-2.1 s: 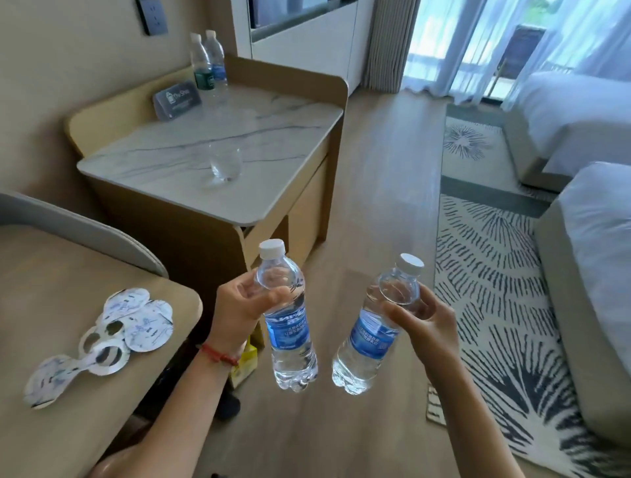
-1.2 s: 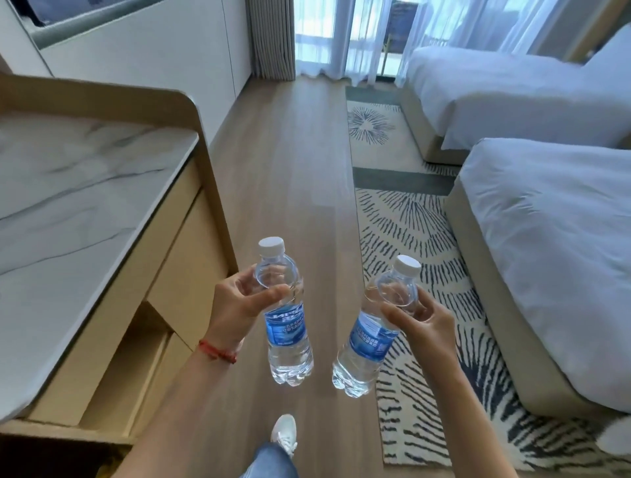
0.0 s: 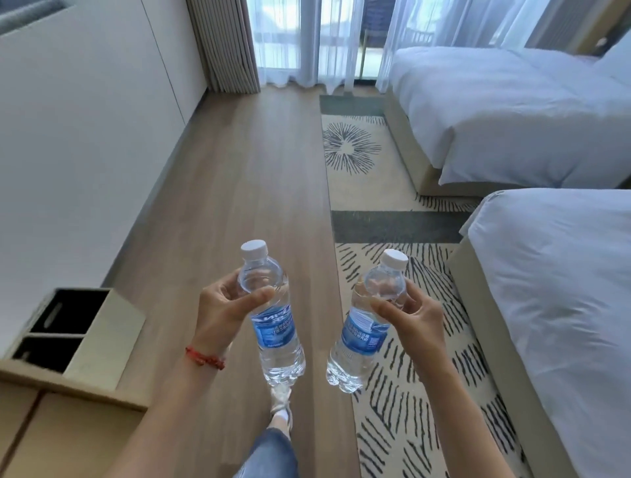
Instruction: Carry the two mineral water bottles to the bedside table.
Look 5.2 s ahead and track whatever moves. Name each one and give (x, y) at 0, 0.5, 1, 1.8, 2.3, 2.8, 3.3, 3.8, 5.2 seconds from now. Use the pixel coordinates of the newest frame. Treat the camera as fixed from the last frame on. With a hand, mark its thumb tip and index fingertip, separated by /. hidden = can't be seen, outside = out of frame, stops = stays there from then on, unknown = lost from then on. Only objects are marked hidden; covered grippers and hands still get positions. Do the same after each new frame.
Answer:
water bottle with blue label: (272, 317) (293, 157) (335, 104) (375, 53) (414, 59) (485, 61) (544, 64) (600, 59) outside
water bottle with blue label: (367, 324) (349, 162) (376, 106) (399, 63) (433, 74) (508, 72) (559, 81) (618, 73) outside
left hand: (276, 293)/(270, 270) (297, 141)/(296, 134) (340, 90)/(337, 88) (382, 44)/(384, 44) (423, 52)/(426, 54) (495, 53)/(498, 59) (556, 54)/(557, 64) (612, 51)/(613, 59) outside
right hand: (366, 303)/(374, 281) (353, 151)/(360, 143) (378, 97)/(384, 95) (403, 57)/(410, 56) (440, 73)/(445, 65) (518, 65)/(523, 69) (568, 77)/(578, 75) (629, 68)/outside outside

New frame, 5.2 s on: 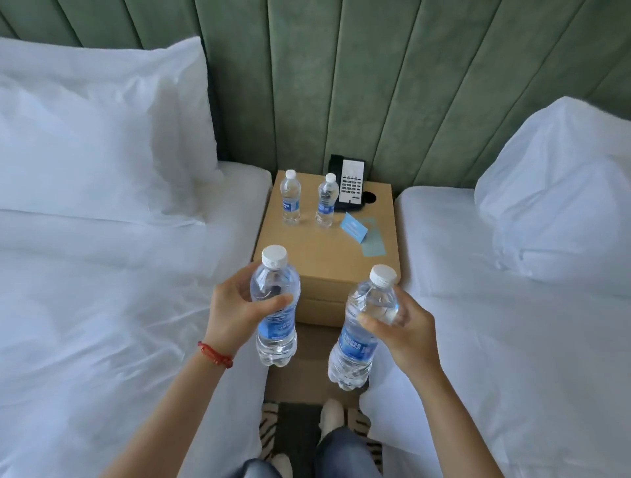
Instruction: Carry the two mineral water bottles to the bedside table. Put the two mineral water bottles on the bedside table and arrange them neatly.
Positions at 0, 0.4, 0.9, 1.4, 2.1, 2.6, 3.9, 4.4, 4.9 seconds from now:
water bottle with blue label: (276, 309) (296, 238) (286, 212) (285, 215) (287, 221) (287, 225) (284, 229) stops
water bottle with blue label: (362, 330) (361, 243) (338, 219) (329, 222) (326, 225) (327, 232) stops
water bottle with blue label: (291, 197) (291, 197) (291, 197) (291, 197) (291, 197) (291, 197) (290, 194) (289, 188) (292, 165)
water bottle with blue label: (327, 200) (327, 200) (327, 200) (327, 200) (327, 200) (327, 200) (328, 197) (325, 192) (316, 170)
left hand: (292, 297)/(283, 271) (313, 222)/(297, 203) (299, 199)/(286, 183) (295, 204)/(281, 193) (299, 213)/(286, 201) (298, 219)/(286, 204) (295, 181)/(289, 175) (293, 174)/(288, 168) (295, 153)/(293, 151)
right hand: (359, 317)/(368, 288) (355, 230)/(363, 207) (326, 208)/(339, 189) (316, 211)/(330, 197) (314, 216)/(326, 203) (315, 225)/(327, 210) (324, 183)/(331, 177) (321, 175)/(326, 171) (312, 155)/(317, 152)

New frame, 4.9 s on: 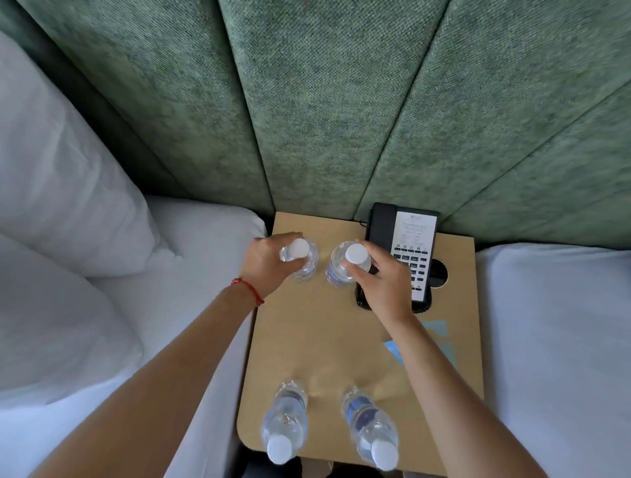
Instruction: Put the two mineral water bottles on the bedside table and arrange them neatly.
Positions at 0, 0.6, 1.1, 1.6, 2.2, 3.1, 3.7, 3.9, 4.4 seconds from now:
water bottle with blue label: (300, 258) (300, 251) (294, 250) (293, 248) (290, 246) (290, 244) (306, 216) (307, 209) (307, 209)
water bottle with blue label: (348, 263) (348, 254) (346, 255) (347, 255) (346, 255) (343, 252) (342, 218) (343, 211) (344, 211)
left hand: (306, 258)/(302, 246) (310, 246)/(295, 225) (298, 252)/(300, 224) (302, 254)/(297, 226) (302, 249)/(286, 223) (301, 251)/(289, 225) (316, 224)/(305, 197) (317, 216)/(305, 189) (303, 234)/(289, 218)
right hand: (343, 261)/(354, 243) (341, 244)/(357, 230) (341, 247)/(353, 231) (339, 256)/(354, 234) (339, 257)/(357, 236) (332, 261)/(352, 233) (333, 226)/(351, 199) (334, 218)/(353, 191) (343, 241)/(367, 221)

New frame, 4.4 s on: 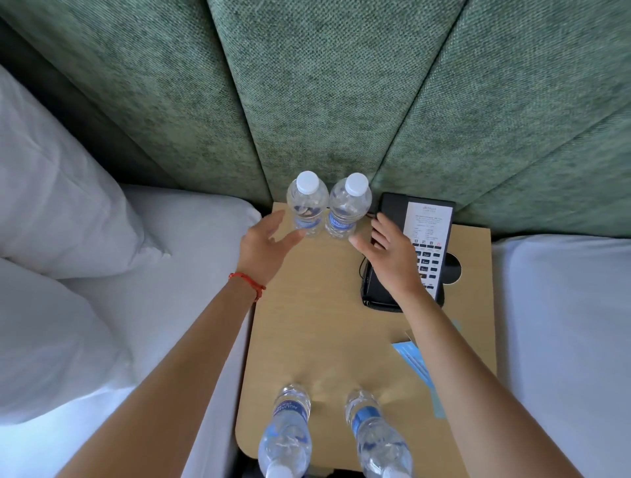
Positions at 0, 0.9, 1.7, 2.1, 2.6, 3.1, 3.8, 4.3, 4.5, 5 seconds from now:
water bottle with blue label: (286, 436) (286, 436) (288, 426) (290, 367) (293, 263) (294, 255) stops
water bottle with blue label: (378, 439) (378, 439) (372, 419) (360, 366) (352, 268) (349, 257) stops
left hand: (304, 232)/(287, 212) (310, 468)/(285, 417) (305, 447)/(287, 414) (300, 374)/(283, 343) (306, 264)/(294, 236) (305, 259)/(294, 229) (303, 265)/(291, 229) (307, 261)/(290, 229) (305, 262)/(297, 231) (308, 262)/(289, 232)
right hand: (349, 239)/(376, 215) outside/(380, 424) (362, 454)/(365, 421) (349, 386)/(358, 357) (339, 273)/(351, 250) (336, 262)/(349, 236) (336, 264)/(355, 235) (341, 266)/(363, 234) (345, 265)/(362, 239) (342, 266)/(363, 232)

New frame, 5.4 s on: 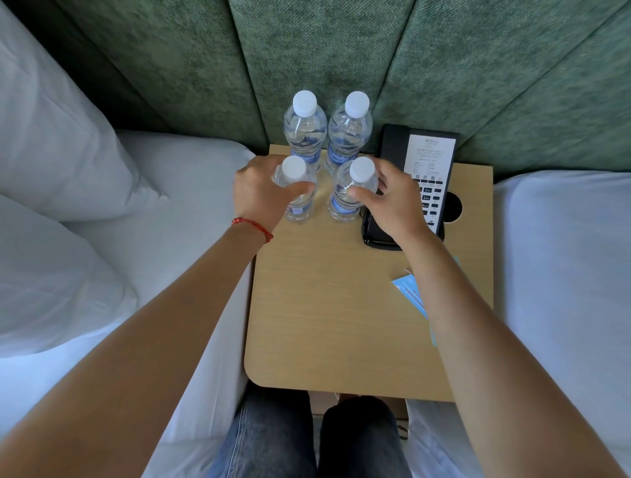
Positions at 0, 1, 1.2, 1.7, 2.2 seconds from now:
water bottle with blue label: (297, 187) (299, 190) (301, 188) (304, 172) (302, 172)
water bottle with blue label: (353, 187) (354, 187) (352, 187) (348, 176) (347, 173)
left hand: (313, 184)/(291, 165) (305, 202)/(296, 161) (307, 201)/(298, 161) (311, 182)/(300, 142) (309, 181)/(300, 142)
right hand: (347, 191)/(359, 162) (345, 196)/(359, 162) (341, 199)/(356, 162) (336, 186)/(354, 150) (335, 181)/(356, 146)

